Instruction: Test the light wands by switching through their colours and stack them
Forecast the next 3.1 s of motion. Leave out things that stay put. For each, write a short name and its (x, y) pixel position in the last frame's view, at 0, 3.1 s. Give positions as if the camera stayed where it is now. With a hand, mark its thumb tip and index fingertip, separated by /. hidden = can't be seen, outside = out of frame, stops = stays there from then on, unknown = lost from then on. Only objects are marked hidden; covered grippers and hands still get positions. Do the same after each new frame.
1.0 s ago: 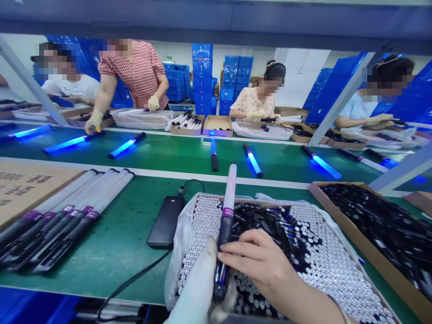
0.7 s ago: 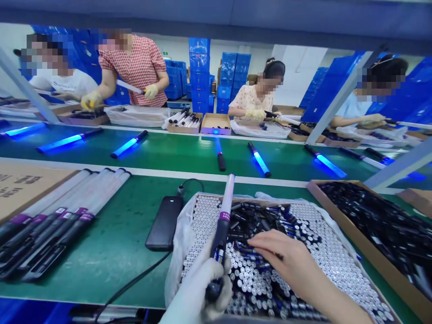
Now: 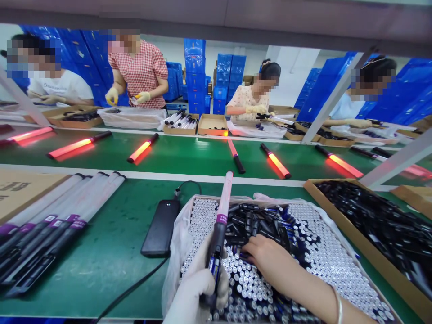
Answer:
left hand: (215, 292)/(215, 236) (222, 249)/(212, 228)
right hand: (253, 256)/(245, 257) (257, 224)/(249, 221)

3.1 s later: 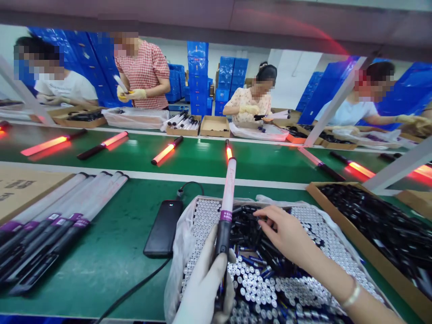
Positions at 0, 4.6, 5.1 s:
light wand with black handle and purple band: (81, 224) (218, 224) (222, 226)
left hand: (226, 251)/(216, 230) (219, 260)/(210, 231) unknown
right hand: (261, 227)/(253, 224) (248, 245)/(240, 246) (243, 246)/(239, 244)

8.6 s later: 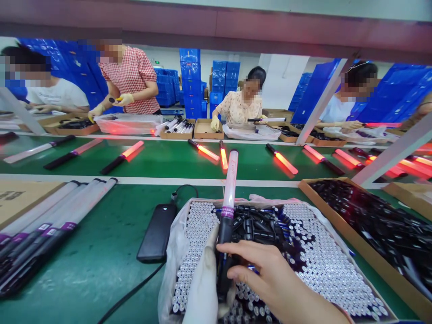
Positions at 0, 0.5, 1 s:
right hand: (228, 268)/(212, 249) (229, 270)/(214, 249) (229, 274)/(224, 261)

